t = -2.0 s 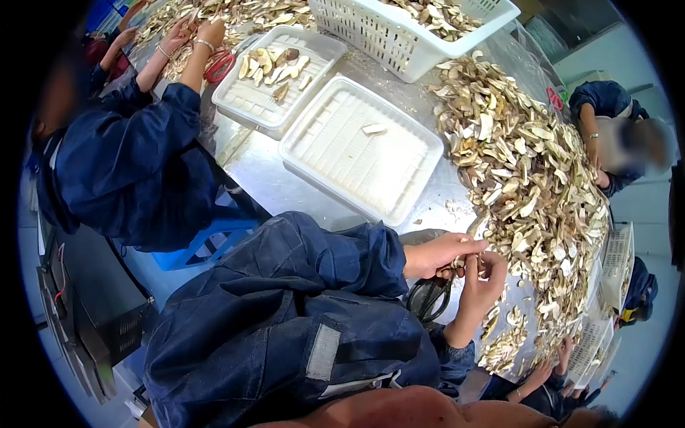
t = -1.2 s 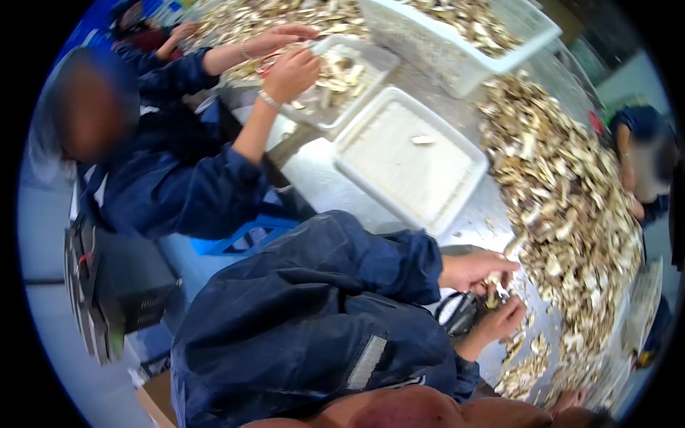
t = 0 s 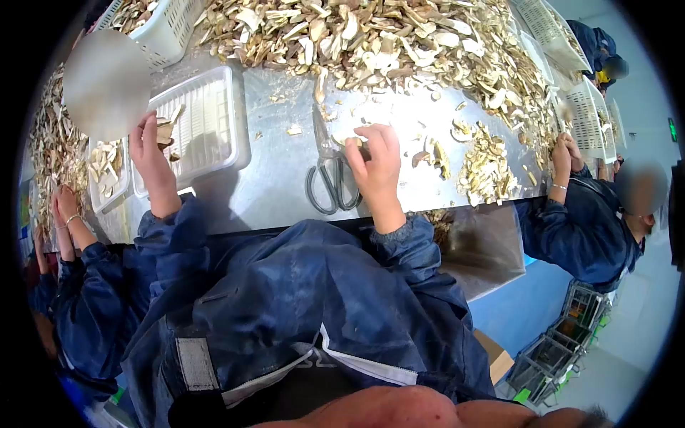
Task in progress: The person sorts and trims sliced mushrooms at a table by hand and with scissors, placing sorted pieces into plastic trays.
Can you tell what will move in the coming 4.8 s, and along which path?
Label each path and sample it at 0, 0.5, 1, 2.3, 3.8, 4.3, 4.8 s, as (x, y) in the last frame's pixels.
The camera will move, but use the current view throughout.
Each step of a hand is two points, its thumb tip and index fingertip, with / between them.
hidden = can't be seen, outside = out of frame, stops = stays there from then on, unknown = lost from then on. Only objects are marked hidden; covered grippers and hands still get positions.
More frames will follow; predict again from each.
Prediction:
handful of mushroom slices: (164, 133) (172, 150) stops
handful of mushroom slices: hidden hidden (284, 118) (289, 117) (295, 123) (292, 124) (295, 129)
left hand: (149, 118)/(152, 109) (275, 99)/(283, 89) (260, 94)/(275, 94) (273, 100)/(283, 95) (274, 97)/(293, 95) (272, 97)/(288, 91) (275, 92)/(290, 93)
right hand: (350, 143)/(360, 135) (346, 145)/(355, 141) (308, 87)/(325, 90) (376, 121)/(380, 115) (311, 72)/(324, 80) (336, 92)/(335, 96) (294, 119)/(301, 122)

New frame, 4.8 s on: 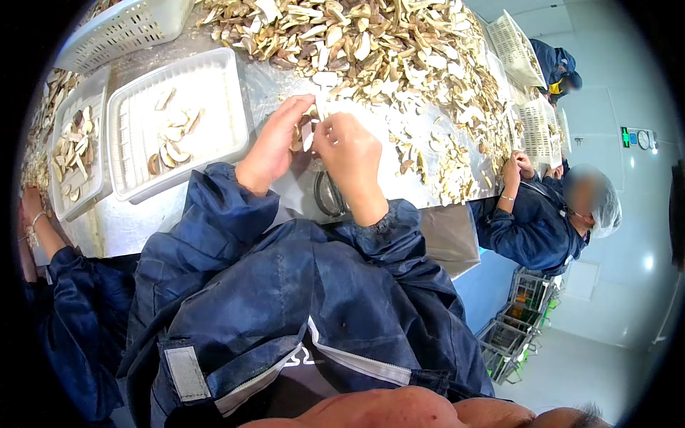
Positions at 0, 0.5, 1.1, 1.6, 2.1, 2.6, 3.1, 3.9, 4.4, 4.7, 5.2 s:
handful of mushroom slices: (303, 133) (302, 132) (193, 96) (177, 110) stops
handful of mushroom slices: hidden hidden hidden hidden (294, 114) (306, 120) (305, 119) (304, 129) (304, 128) (291, 122) (289, 115)
left hand: (304, 95)/(315, 98) (306, 103)/(321, 102) (185, 78)/(187, 61) (304, 94)/(299, 77) (305, 110)/(310, 109) (303, 96)/(319, 105) (300, 93)/(326, 103) (310, 96)/(324, 103) (317, 107)/(317, 116) (291, 91)/(298, 101) (283, 87)/(297, 93)
right hand: (321, 126)/(329, 129) (346, 124)/(349, 130) (343, 102)/(346, 95) (342, 100)/(345, 97) (329, 96)/(342, 99) (337, 110)/(339, 112) (356, 105)/(359, 104) (322, 116)/(324, 127) (327, 122)/(328, 127) (341, 112)/(350, 107) (327, 97)/(336, 98)

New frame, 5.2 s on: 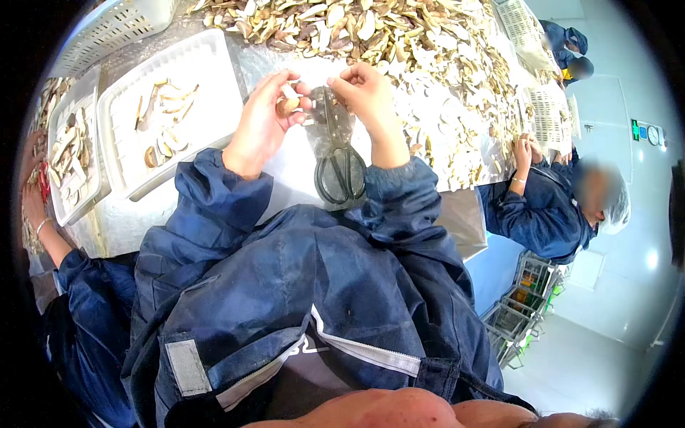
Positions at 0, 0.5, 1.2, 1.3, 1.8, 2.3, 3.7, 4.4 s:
black-handled scissors: (337, 155) (337, 155) (337, 155) (337, 155) (337, 155) (337, 155) (337, 155) (355, 159)
handful of mushroom slices: (288, 101) (301, 111) (305, 118) (307, 118) (321, 114) (324, 119) (323, 122) (306, 99)
left hand: (280, 72)/(296, 77) (303, 87)/(314, 86) (315, 93)/(320, 91) (314, 95)/(319, 93) (329, 103)/(329, 104) (339, 112)/(333, 118) (333, 109)/(328, 108) (321, 93)/(317, 91)
right hand: (329, 79)/(338, 81) (389, 117)/(395, 115) (368, 94)/(372, 96) (373, 94)/(376, 94) (349, 106)/(343, 106) (339, 123)/(337, 126) (344, 121)/(338, 124) (359, 183)/(374, 152)

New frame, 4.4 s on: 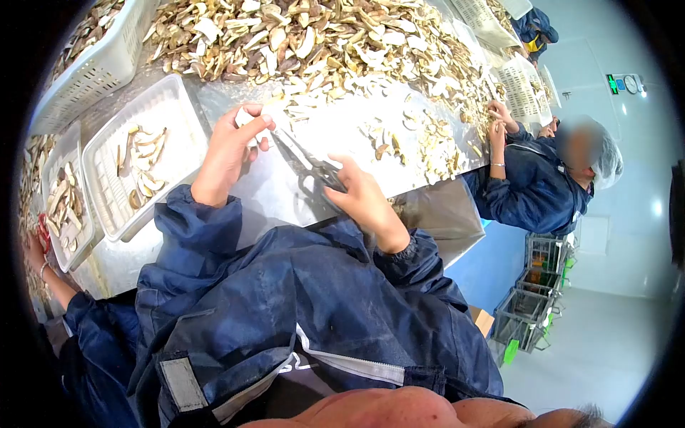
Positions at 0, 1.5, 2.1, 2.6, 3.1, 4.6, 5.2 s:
black-handled scissors: (318, 170) (341, 185) (328, 174) stops
handful of mushroom slices: (254, 123) (259, 142) (152, 135) (142, 154) stops
tan mushroom slice: hidden hidden hidden (316, 116) (309, 122) (364, 129) hidden
left hand: (269, 114)/(267, 113) (280, 144)/(279, 147) (157, 133)/(144, 115) (262, 110)/(263, 94) (289, 131)/(296, 122) (284, 132)/(284, 133) (273, 123)/(278, 129)
right hand: (325, 193)/(336, 160) (341, 198)/(345, 174) (330, 128)/(337, 114) (326, 117)/(331, 103) (309, 129)/(303, 123) (362, 126)/(378, 116) (309, 122)/(313, 119)

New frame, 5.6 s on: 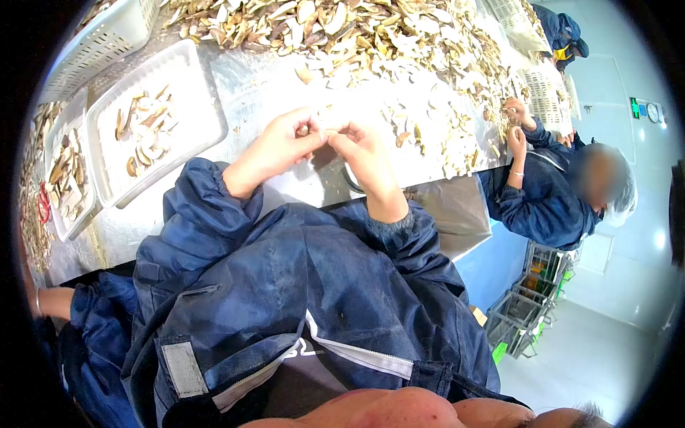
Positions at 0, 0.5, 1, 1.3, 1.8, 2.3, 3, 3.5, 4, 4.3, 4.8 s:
handful of mushroom slices: hidden (280, 117) (282, 114) (283, 117) (298, 124) (302, 119) (296, 123) (290, 118) (296, 115) (289, 110) (282, 112)
left hand: (326, 136)/(318, 139) (290, 99)/(289, 103) (293, 99)/(295, 103) (295, 101)/(297, 106) (313, 109)/(316, 116) (319, 120)/(315, 127) (310, 112)/(316, 117) (302, 99)/(309, 103) (313, 115)/(315, 117) (299, 101)/(302, 102) (286, 91)/(301, 90)
right hand: (328, 135)/(330, 133) (346, 116)/(345, 110) (354, 106)/(354, 94) (347, 105)/(350, 97) (334, 113)/(323, 110) (325, 120)/(324, 123) (371, 107)/(375, 111) (345, 111)/(345, 110) (318, 123)/(319, 124) (338, 112)/(338, 115) (341, 102)/(347, 98)

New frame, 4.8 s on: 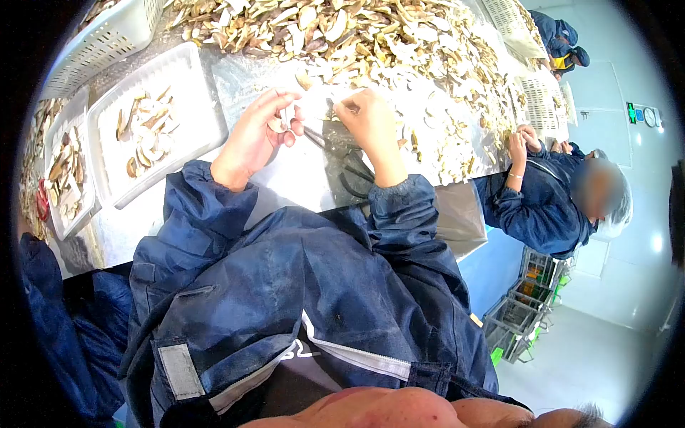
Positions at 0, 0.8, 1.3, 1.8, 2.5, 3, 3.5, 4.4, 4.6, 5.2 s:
left hand: (287, 97)/(301, 97) (281, 95)/(300, 100) (288, 99)/(298, 98) (285, 97)/(294, 97) (285, 96)/(295, 96) (283, 95)/(293, 94) (268, 81)/(303, 91) (275, 82)/(305, 93) (269, 87)/(288, 89) (267, 81)/(290, 82)
right hand: (340, 108)/(346, 105) (344, 95)/(356, 83) (357, 107)/(357, 94) (344, 85)/(342, 72) (328, 96)/(335, 91) (328, 96)/(335, 93) (328, 88)/(323, 86) (318, 104)/(308, 105) (329, 78)/(333, 71) (314, 85)/(315, 79)

